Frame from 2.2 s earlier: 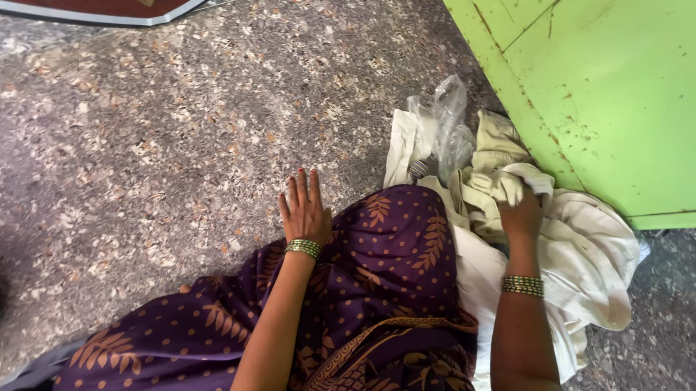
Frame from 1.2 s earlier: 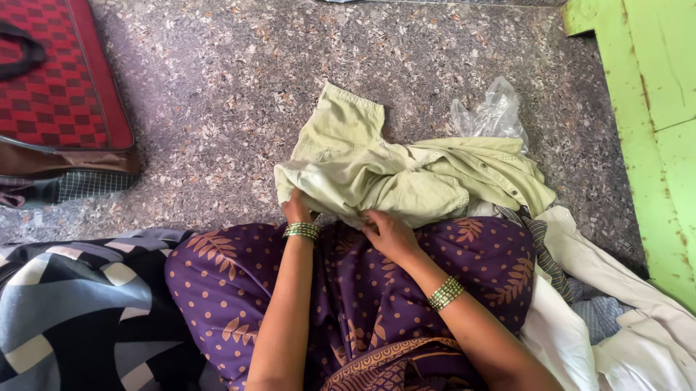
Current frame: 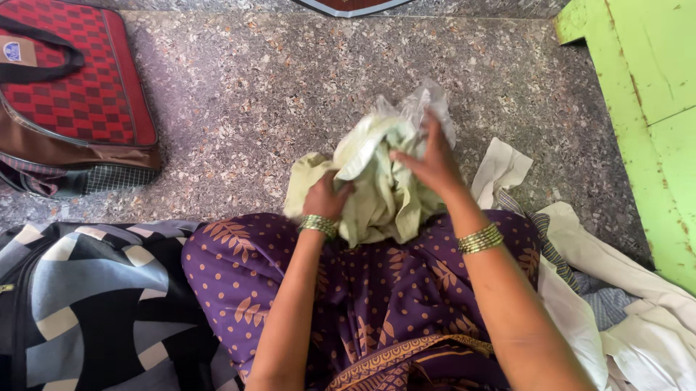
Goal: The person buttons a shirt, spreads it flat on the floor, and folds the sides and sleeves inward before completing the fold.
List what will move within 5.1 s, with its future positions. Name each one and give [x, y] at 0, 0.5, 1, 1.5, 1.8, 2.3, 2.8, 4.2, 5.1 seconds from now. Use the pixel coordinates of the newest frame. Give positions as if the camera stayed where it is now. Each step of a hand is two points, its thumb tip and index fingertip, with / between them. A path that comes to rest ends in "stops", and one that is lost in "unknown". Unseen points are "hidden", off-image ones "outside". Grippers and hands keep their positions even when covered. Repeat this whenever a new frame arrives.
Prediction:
light green shirt: [370, 185] [356, 194] [359, 193] [358, 175] [356, 178] [354, 178] [353, 179] [352, 178] [351, 173]
clear plastic bag: [419, 109] [413, 124] [555, 141] stops
left hand: [353, 185]/[340, 174] [346, 219]/[332, 207] [334, 185]/[325, 175] [327, 156]/[320, 146] [346, 194]/[338, 187] [351, 192]/[348, 181] [353, 194]/[353, 186] [354, 194]/[352, 179] [340, 179]/[343, 175]
right hand: [394, 152]/[425, 112] [424, 167]/[426, 160] [391, 169]/[407, 152] [387, 174]/[383, 164] [366, 194]/[369, 190] [359, 197]/[367, 191] [366, 191]/[369, 187] [363, 194]/[367, 191] [346, 176]/[349, 168]

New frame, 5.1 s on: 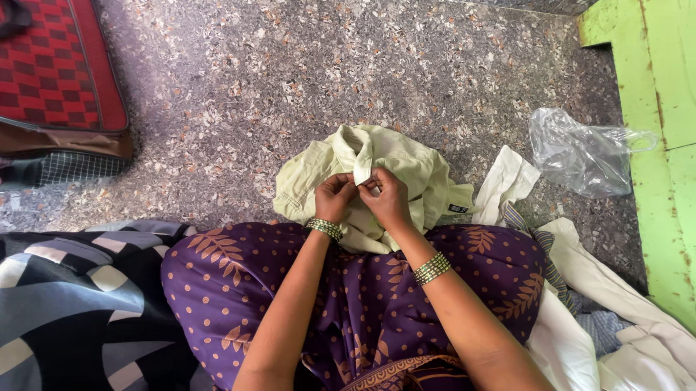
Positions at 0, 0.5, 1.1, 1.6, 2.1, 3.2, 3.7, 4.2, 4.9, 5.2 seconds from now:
light green shirt: [364, 179] [366, 182] [369, 185] [370, 188] stops
left hand: [351, 183]/[354, 178] [360, 189]/[360, 189] [360, 207]/[356, 204] [358, 210]/[352, 204] [363, 216]/[367, 205] [367, 218]/[367, 205] [360, 204]/[360, 192] [354, 200]/[352, 195] [356, 210]/[355, 197] [357, 207]/[354, 198]
right hand: [361, 185]/[364, 176] [365, 197]/[370, 187] [368, 217]/[378, 208] [368, 222]/[376, 213] [377, 218]/[383, 211] [380, 217]/[376, 213] [365, 210]/[370, 202] [363, 208]/[363, 203] [371, 216]/[371, 210] [368, 219]/[371, 212]

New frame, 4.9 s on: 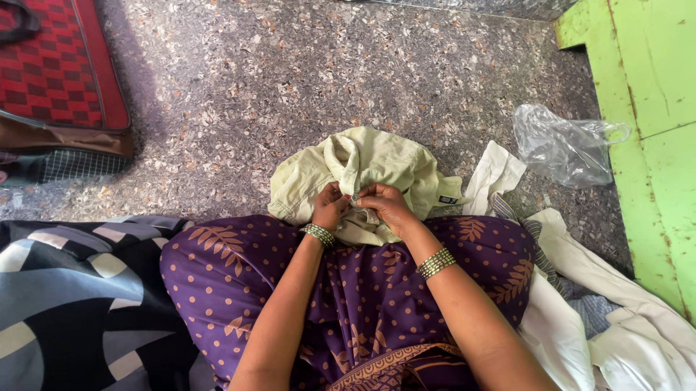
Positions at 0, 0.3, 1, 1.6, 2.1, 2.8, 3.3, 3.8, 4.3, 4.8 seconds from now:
left hand: [347, 198]/[346, 186] [348, 196]/[346, 187] [347, 180]/[345, 167] [349, 194]/[338, 185] [343, 202]/[332, 193] [350, 193]/[352, 182] [354, 192]/[352, 184] [353, 196]/[352, 177] [352, 198]/[352, 186] [356, 198]/[357, 185]
right hand: [361, 200]/[361, 195] [357, 202]/[360, 196] [359, 171]/[366, 167] [365, 195]/[377, 184] [365, 194]/[368, 184] [361, 190]/[366, 180] [356, 196]/[360, 182] [358, 195]/[360, 181] [363, 192]/[365, 184] [364, 188]/[366, 183]

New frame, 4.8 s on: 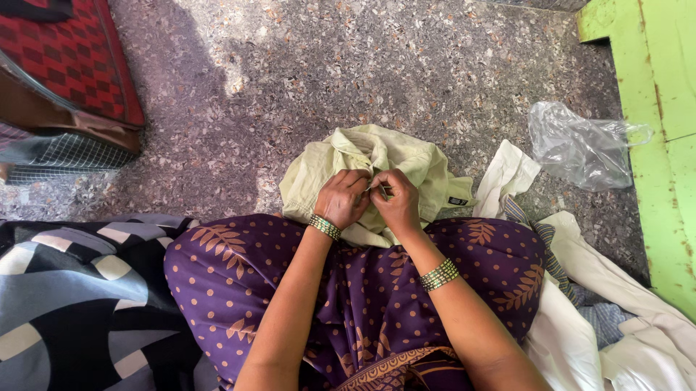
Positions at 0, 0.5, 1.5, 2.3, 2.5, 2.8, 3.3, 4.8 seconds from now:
light green shirt: [367, 177] [368, 176] [388, 142] [378, 140] [385, 157] [388, 159] [376, 156] [369, 158]
left hand: [366, 196]/[368, 183] [356, 185]/[358, 183] [357, 178]/[338, 153] [376, 183]/[366, 160] [419, 221]/[422, 198] [362, 187]/[346, 182] [332, 146]/[318, 145] [368, 187]/[364, 189]
right hand: [375, 186]/[377, 181] [373, 190]/[372, 192] [428, 79]/[426, 70] [444, 164]/[447, 163] [469, 159]/[467, 155] [440, 186]/[446, 192] [391, 215]/[398, 183] [384, 185]/[381, 182]

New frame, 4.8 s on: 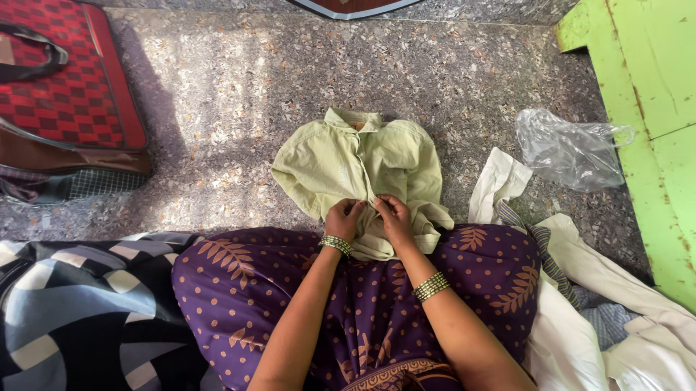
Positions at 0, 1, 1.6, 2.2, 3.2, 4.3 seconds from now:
light green shirt: [361, 176] [362, 184] [362, 184] [361, 187] [362, 186] [356, 195]
left hand: [361, 203]/[359, 205] [365, 213]/[361, 210] [366, 213]/[364, 206] [372, 217]/[367, 211] [368, 208]/[360, 195] [386, 238]/[376, 212]
right hand: [377, 201]/[374, 198] [371, 214]/[373, 207] [374, 215]/[372, 208] [378, 212]/[380, 208] [420, 159]/[429, 158] [411, 203]/[416, 198]

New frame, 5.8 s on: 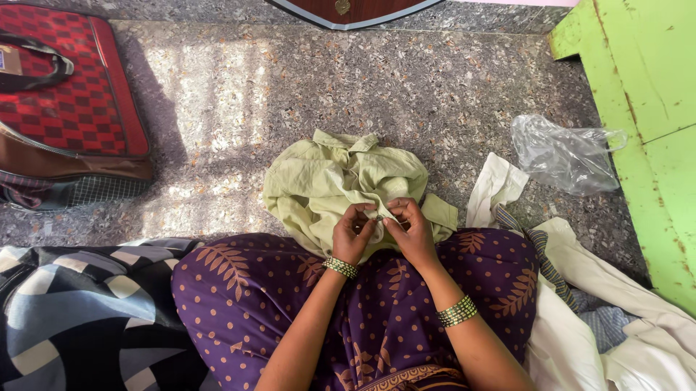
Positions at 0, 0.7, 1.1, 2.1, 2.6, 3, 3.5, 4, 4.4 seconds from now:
left hand: [375, 221]/[372, 208] [380, 219]/[381, 200] [379, 223]/[376, 212] [386, 219]/[380, 212] [377, 207]/[376, 193] [360, 183]/[355, 175] [369, 225]/[361, 213] [374, 222]/[371, 208] [376, 223]/[371, 202]
right hand: [385, 220]/[391, 206] [387, 222]/[388, 205] [389, 218]/[387, 209] [392, 211]/[391, 207] [390, 209]/[393, 209] [398, 203]/[399, 203] [387, 219]/[388, 216] stops

